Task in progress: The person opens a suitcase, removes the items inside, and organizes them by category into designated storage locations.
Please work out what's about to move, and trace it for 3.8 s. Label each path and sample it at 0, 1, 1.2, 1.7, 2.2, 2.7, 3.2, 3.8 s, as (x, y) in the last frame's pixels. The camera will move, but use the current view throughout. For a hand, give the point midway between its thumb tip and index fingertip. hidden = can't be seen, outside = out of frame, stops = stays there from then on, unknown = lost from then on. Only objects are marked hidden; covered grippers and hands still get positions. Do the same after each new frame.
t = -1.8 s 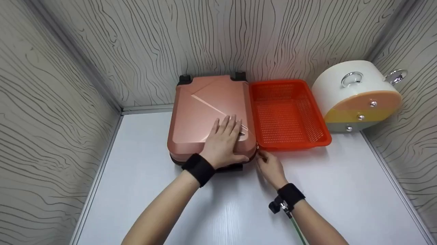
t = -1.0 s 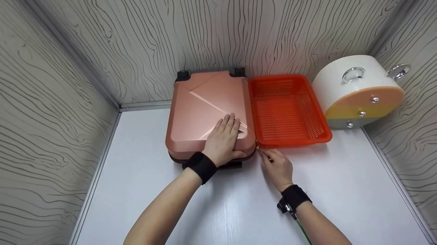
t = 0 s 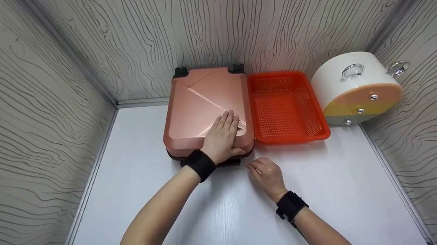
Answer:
left hand: (246, 140) (198, 141) stops
right hand: (252, 170) (248, 171) (250, 170) (242, 172) (223, 174) (203, 174) (190, 175) (221, 150)

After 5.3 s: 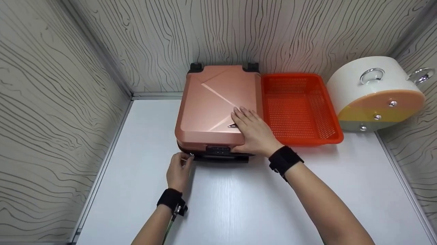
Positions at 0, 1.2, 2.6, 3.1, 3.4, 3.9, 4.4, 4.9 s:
pink hard-shell suitcase: (221, 112) (221, 112) (220, 111) (220, 112) (216, 114) (211, 118) (203, 121) (202, 120)
left hand: (197, 163) (180, 155) (180, 116) (191, 119) (188, 125) (183, 135) (177, 145) (188, 138)

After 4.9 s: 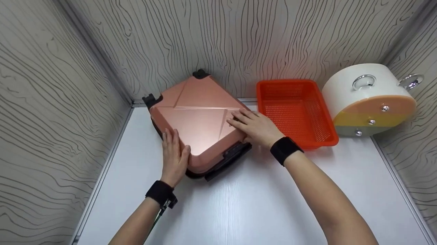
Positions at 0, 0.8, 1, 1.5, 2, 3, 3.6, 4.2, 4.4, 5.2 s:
pink hard-shell suitcase: (201, 125) (206, 121) (206, 121) (203, 118) (206, 112) (212, 110) stops
left hand: (186, 143) (168, 111) (171, 112) (173, 118) (185, 127) (200, 130) (233, 157) (229, 154) (229, 154) (224, 155)
right hand: (241, 136) (204, 155) (202, 159) (216, 152) (242, 133) (246, 129) (246, 129) (243, 128) (236, 127) (234, 129)

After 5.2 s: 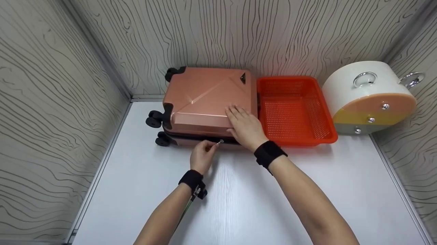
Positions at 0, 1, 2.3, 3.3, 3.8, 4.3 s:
left hand: (223, 151) (193, 149) (162, 137) (193, 108) (194, 114) (193, 124)

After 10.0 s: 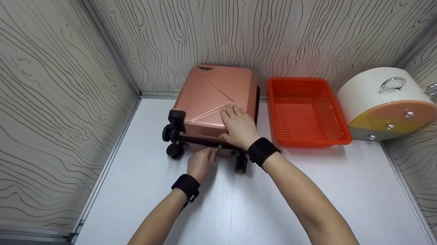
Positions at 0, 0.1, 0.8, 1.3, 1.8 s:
left hand: (221, 159) (216, 158) (180, 153) (172, 139) (174, 132)

